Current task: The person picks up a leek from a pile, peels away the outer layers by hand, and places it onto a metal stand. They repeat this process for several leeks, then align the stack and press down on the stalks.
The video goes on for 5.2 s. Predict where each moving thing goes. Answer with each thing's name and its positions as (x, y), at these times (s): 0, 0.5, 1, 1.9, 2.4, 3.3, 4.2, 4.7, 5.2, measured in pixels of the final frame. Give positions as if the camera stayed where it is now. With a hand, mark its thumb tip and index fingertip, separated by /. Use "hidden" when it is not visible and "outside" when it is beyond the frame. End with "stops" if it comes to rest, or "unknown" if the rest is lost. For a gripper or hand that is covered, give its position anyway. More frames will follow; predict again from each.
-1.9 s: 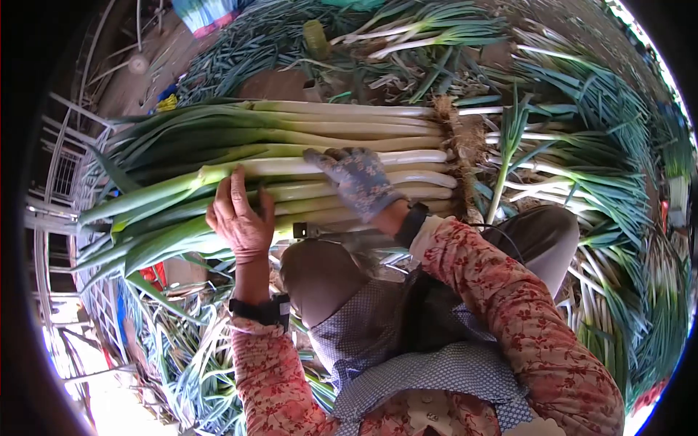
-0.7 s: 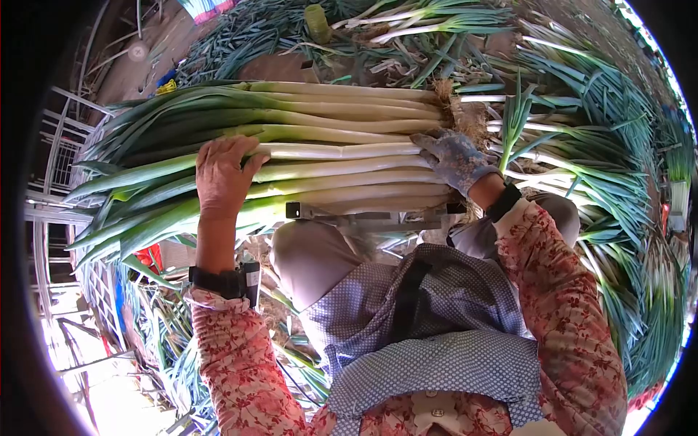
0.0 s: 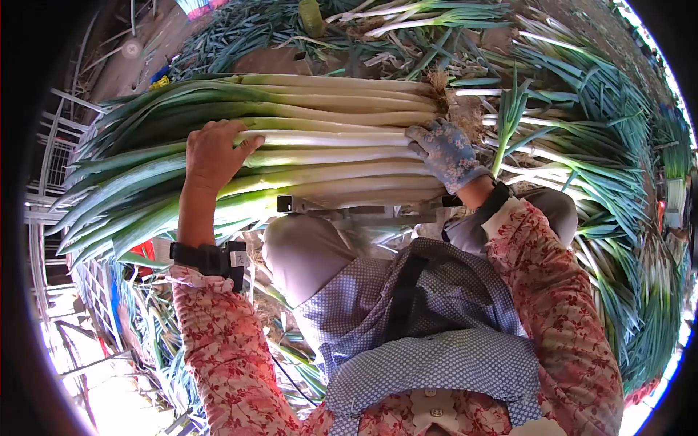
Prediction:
left hand: (260, 140)/(241, 132) (263, 136)/(240, 131) (262, 135)/(240, 131) (263, 142)/(242, 135) (261, 148)/(240, 136) (248, 150)/(241, 136) (247, 145)/(244, 130) (243, 147)/(241, 134) (234, 149)/(231, 136)
right hand: (413, 143)/(413, 134) (417, 145)/(417, 140) (500, 144)/(501, 133) (441, 132)/(442, 128) (470, 103)/(478, 101) (430, 144)/(430, 138) (440, 161)/(441, 146) (515, 133)/(522, 136) (528, 190)/(529, 190)

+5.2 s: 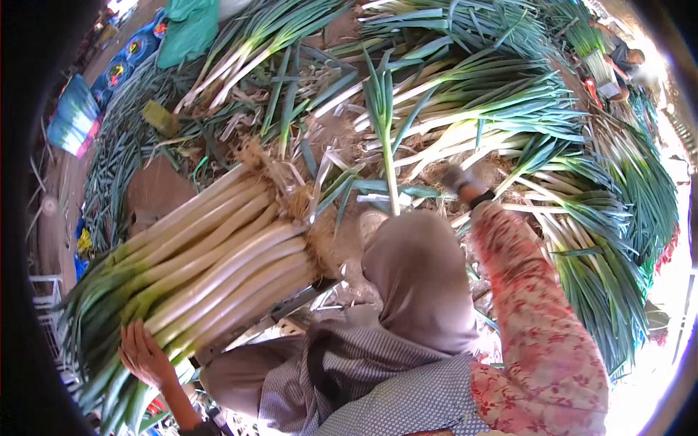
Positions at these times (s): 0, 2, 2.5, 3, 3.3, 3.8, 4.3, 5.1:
leek with slightly bent stalk: (386, 142) hidden hidden (440, 167) outside (131, 298) (160, 295) (157, 296)

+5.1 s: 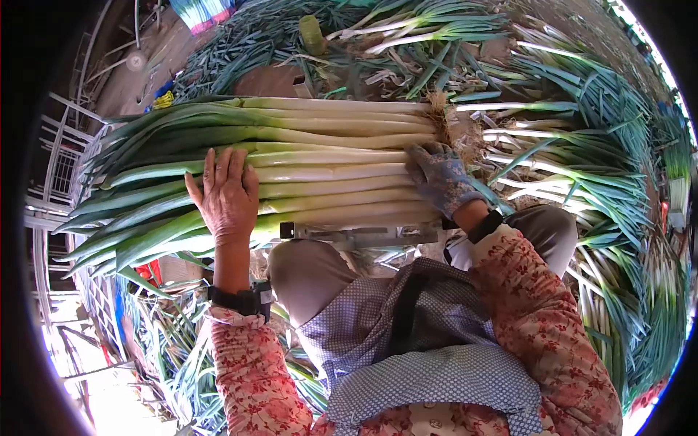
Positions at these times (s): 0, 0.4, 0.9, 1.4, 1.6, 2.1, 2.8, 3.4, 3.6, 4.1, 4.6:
thick leek with dark leaves: (582, 243) (582, 243) (582, 243) (582, 243) (582, 243) (583, 236) (607, 236) outside (273, 139) (243, 140) (259, 143)
left hand: (244, 169)/(238, 152) (244, 169)/(239, 152) (241, 167)/(234, 151) (266, 161)/(256, 147) (258, 161)/(248, 148) (224, 172)/(217, 153) (225, 169)/(225, 150) (252, 171)/(243, 155) (250, 171)/(241, 155) (248, 171)/(235, 154) (246, 143)/(238, 126)
right hand: (412, 163)/(412, 149) (411, 171)/(411, 154) (451, 145)/(455, 145) (588, 230)/(589, 232) (537, 263)/(538, 268) (556, 242)/(552, 240) (606, 245)/(599, 233) (459, 18)/(467, 10) (336, 141)/(325, 123) (338, 145)/(327, 128) (338, 154)/(338, 133)

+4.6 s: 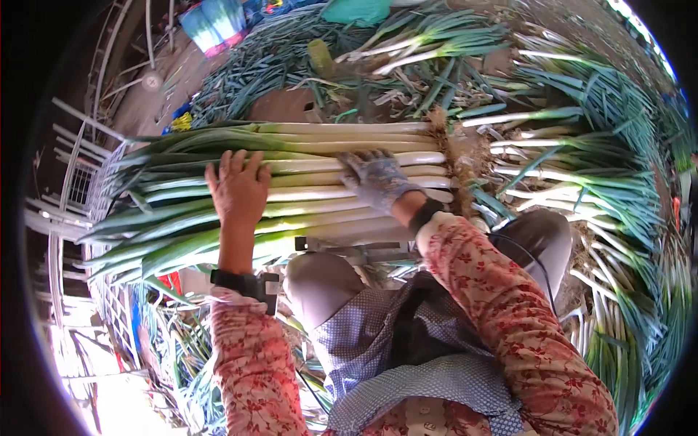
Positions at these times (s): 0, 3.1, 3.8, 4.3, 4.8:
leek with green leaves: (611, 293) (611, 293) hidden hidden (646, 179)

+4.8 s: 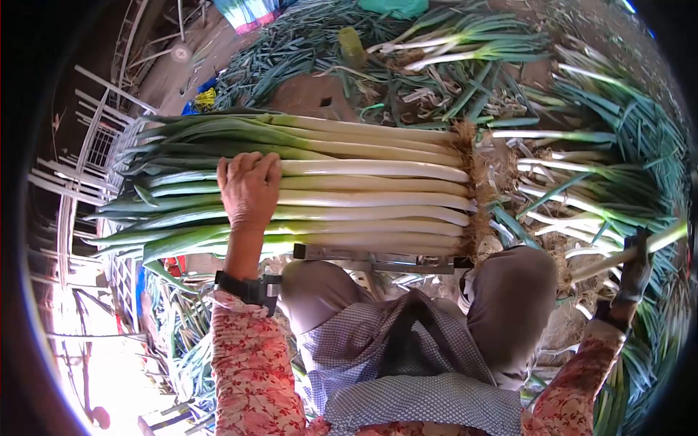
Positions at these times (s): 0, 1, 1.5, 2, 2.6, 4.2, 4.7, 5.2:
leek with green leaves: (671, 234) (289, 145) (283, 150) (287, 150) (289, 149) hidden hidden hidden
leek with curved root end: (613, 337) (613, 337) (613, 337) (613, 337) (613, 337) (613, 337) (615, 332) (619, 324)
left hand: (275, 164)/(271, 158) (272, 163)/(258, 144) (273, 151)/(264, 140) (276, 143)/(268, 138) (275, 140)/(269, 132) unknown
right hand: (636, 245)/(637, 230) (350, 158)/(345, 142) (390, 155)/(394, 146) (396, 173)/(409, 152) (395, 175)/(408, 149) unknown

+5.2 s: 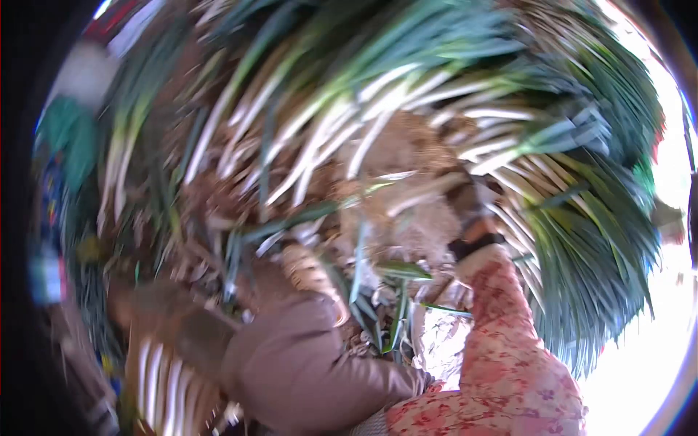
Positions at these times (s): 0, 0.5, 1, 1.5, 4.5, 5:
leek with curved root end: (496, 161) (464, 40) hidden (126, 414) hidden hidden
right hand: (453, 168)/(447, 170) (441, 32)/(426, 24) unknown

